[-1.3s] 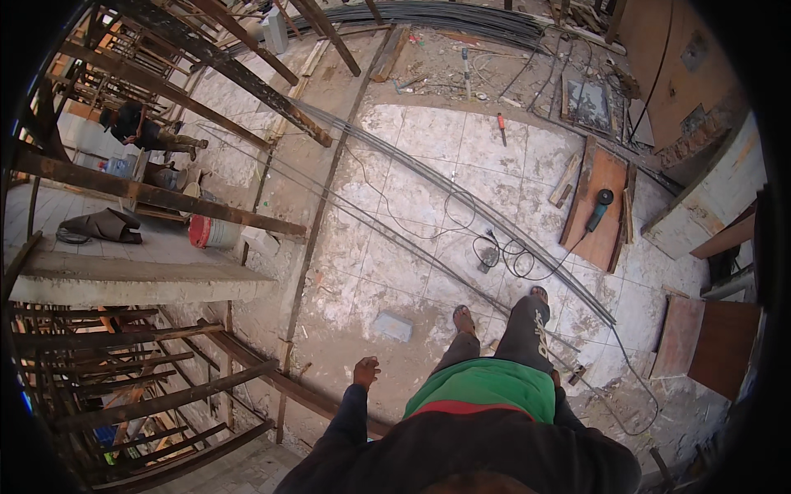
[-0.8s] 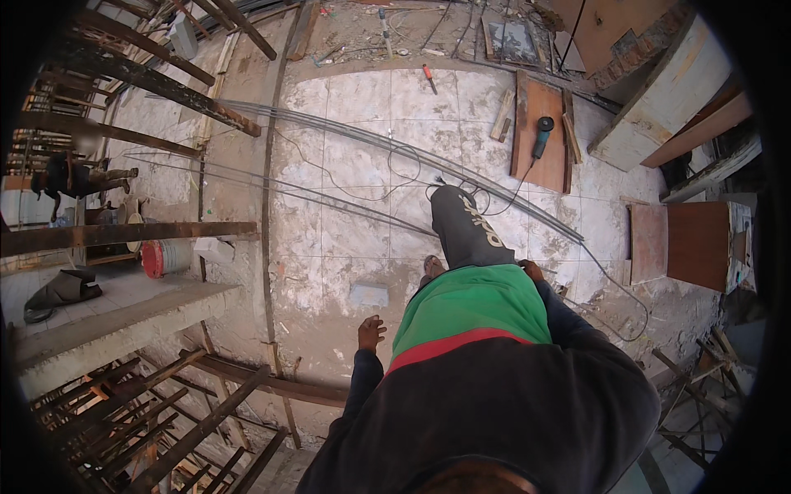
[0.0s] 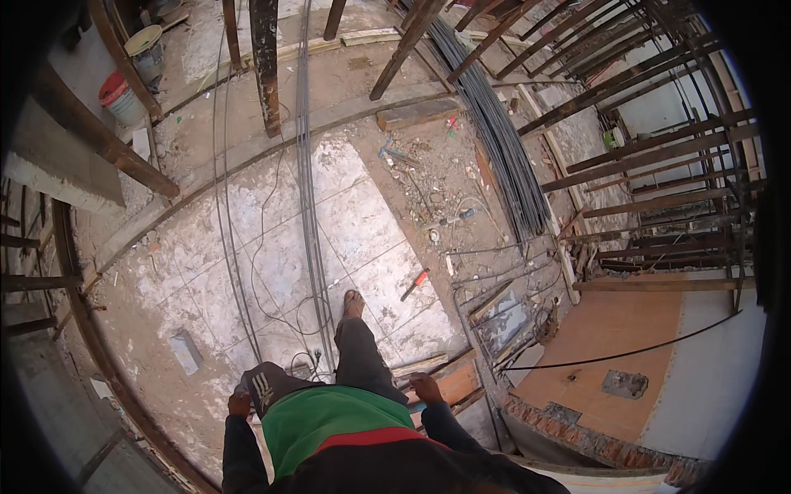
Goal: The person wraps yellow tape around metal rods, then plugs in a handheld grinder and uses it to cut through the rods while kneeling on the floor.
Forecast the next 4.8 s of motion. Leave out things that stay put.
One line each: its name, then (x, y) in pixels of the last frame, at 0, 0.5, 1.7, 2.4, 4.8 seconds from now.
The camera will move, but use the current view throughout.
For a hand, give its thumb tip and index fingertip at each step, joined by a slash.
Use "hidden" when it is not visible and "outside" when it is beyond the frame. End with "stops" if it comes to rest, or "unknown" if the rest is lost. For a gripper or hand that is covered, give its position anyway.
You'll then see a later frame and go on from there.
left hand: (250, 395)/(248, 393) (341, 295)/(339, 293) outside/(226, 2) (261, 72)/(268, 93) outside
right hand: (414, 380)/(414, 376) (504, 238)/(504, 237) (392, 45)/(394, 49) (376, 29)/(378, 33) outside

